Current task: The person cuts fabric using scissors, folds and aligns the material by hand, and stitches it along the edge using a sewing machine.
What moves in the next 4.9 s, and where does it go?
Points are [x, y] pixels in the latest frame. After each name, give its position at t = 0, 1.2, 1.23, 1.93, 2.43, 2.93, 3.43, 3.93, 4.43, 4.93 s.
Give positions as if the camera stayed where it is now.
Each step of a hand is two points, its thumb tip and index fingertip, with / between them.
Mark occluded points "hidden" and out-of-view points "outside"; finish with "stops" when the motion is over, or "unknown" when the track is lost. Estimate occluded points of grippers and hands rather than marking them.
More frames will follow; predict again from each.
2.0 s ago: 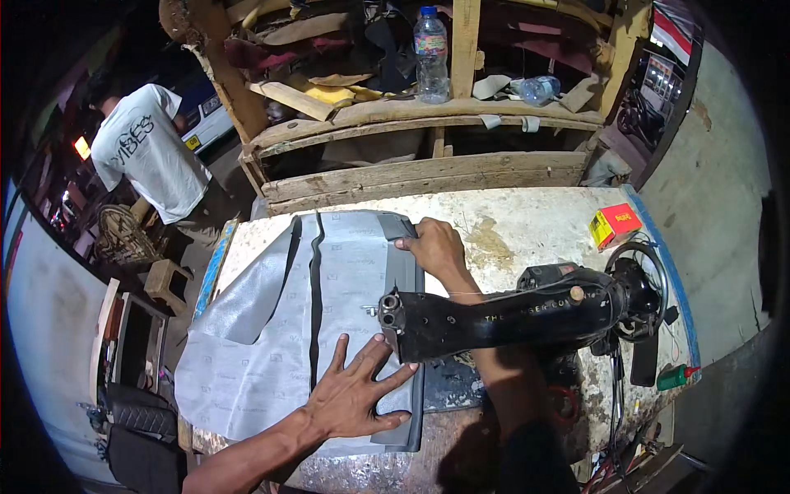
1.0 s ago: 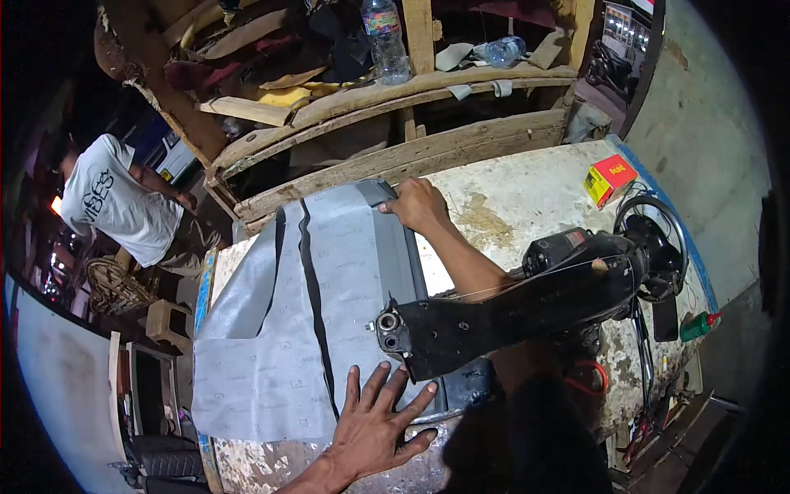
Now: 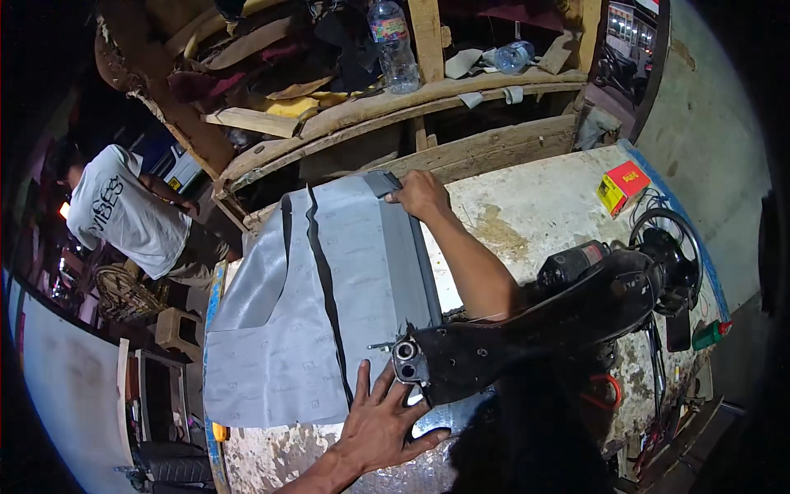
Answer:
gray fabric panel with dark seams: [318, 303] [304, 323] [305, 320] [295, 325] [291, 315] [239, 326] [239, 382] [229, 404] [318, 444] [328, 466]
orange-handled scissors: [594, 382] [594, 382] [594, 382] [594, 382] [594, 382] [570, 382] [377, 453] [420, 439] [568, 434] [568, 434]
left hand: [446, 437]/[434, 402] [425, 392]/[427, 362] [426, 392]/[429, 362] [410, 388]/[420, 359] [411, 320]/[426, 294] [287, 326]/[288, 308] [251, 357]/[252, 345] [265, 400]/[270, 384] [339, 441]/[338, 408] [296, 454]/[290, 427]
right hand: [386, 201]/[404, 196] [464, 280]/[441, 281] [460, 285]/[439, 285] [462, 280]/[438, 280] [492, 280]/[471, 276] [570, 410]/[582, 375] [393, 441]/[371, 448] [407, 436]/[418, 441] [490, 480]/[497, 461] [458, 489]/[473, 468]

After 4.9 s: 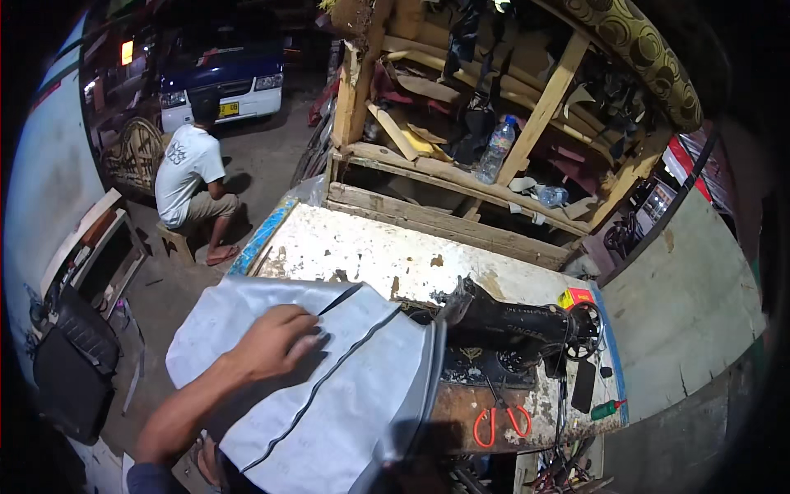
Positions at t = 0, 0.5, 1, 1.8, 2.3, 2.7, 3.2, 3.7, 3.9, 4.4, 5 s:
gray fabric panel with dark seams: [315, 377] [331, 416] [324, 416] [331, 416] [328, 415] [329, 412] [326, 412] [325, 414] [324, 415] [322, 414] [330, 412]
orange-handled scissors: [500, 410] [500, 410] [500, 410] [500, 410] [495, 407] [502, 409] [424, 392] [424, 390] [422, 393] [419, 392] [509, 380]
left hand: [314, 346]/[320, 325] [339, 321]/[336, 316] [420, 381]/[418, 356] [424, 390]/[440, 370] [422, 365]/[418, 360] [421, 357]/[418, 349] [420, 368]/[417, 364] [418, 368]/[418, 365] [413, 368]/[411, 366] [415, 360]/[412, 358] [422, 402]/[424, 374]
right hand: [397, 444]/[411, 434] [396, 461]/[410, 449] [405, 464]/[418, 452] [423, 466]/[436, 455] [491, 419]/[507, 396] [488, 423]/[495, 411] [430, 396]/[412, 398] [444, 379]/[407, 394] [439, 382]/[404, 403] [438, 385]/[404, 396] [477, 390]/[485, 385]

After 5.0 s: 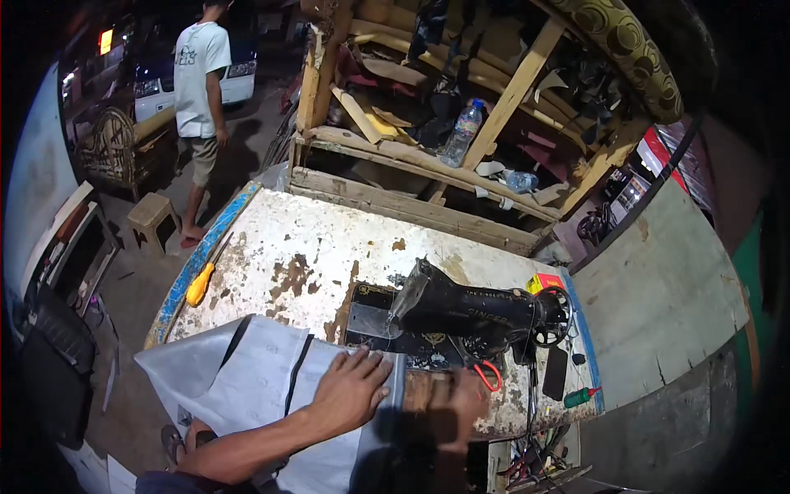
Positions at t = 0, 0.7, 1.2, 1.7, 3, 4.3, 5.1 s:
gray fabric panel with dark seams: [290, 400] [286, 394] [284, 391] [285, 392] [284, 380] [293, 373] [290, 373]
left hand: [383, 390]/[384, 361] [382, 371]/[385, 345] [375, 377]/[382, 359] [371, 377]/[381, 359] [308, 301]/[307, 293] [382, 367]/[387, 336] [379, 368]/[384, 337]
right hand: [440, 378]/[449, 372] [393, 330]/[401, 330] [413, 325]/[417, 320] [423, 324]/[421, 313] [400, 329]/[403, 336] [548, 272]/[552, 276] [571, 294]/[560, 297]

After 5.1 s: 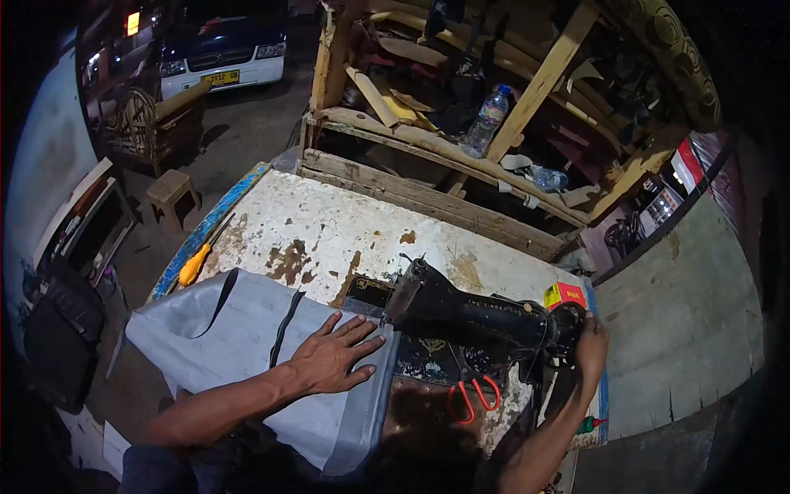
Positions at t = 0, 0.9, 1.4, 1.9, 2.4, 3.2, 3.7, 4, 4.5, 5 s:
gray fabric panel with dark seams: [274, 364] [266, 380] [266, 381] [269, 368] [269, 358] [272, 337] [276, 320] [284, 316] [293, 310] [301, 296]
left hand: [368, 370]/[378, 337] [177, 288]/[166, 279] [184, 266]/[174, 263] [190, 250]/[180, 248] [200, 230]/[188, 229] [218, 203]/[208, 204] [244, 205]/[240, 189] [338, 439]/[355, 415] [317, 437]/[345, 425] [321, 414]/[346, 407]
right hand: [590, 311]/[577, 312] [328, 464]/[345, 457] [330, 470]/[343, 466] [334, 463]/[344, 461] [334, 459]/[341, 460] [336, 448]/[332, 450] [331, 434]/[314, 445] [329, 452]/[341, 441] [348, 456]/[355, 436] [347, 442]/[361, 421]

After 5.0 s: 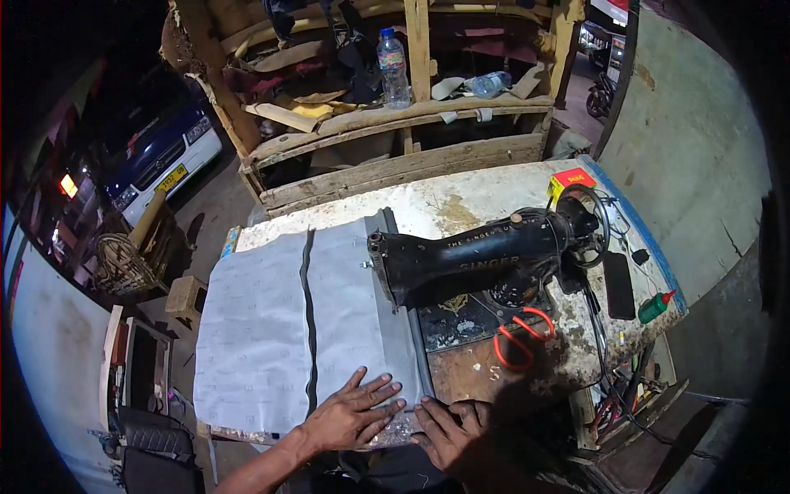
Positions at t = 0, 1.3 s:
gray fabric panel with dark seams: [311, 325] [306, 286]
left hand: [384, 421]/[404, 405] [369, 359]/[391, 341]
right hand: [419, 438]/[422, 413] [408, 382]/[408, 349]

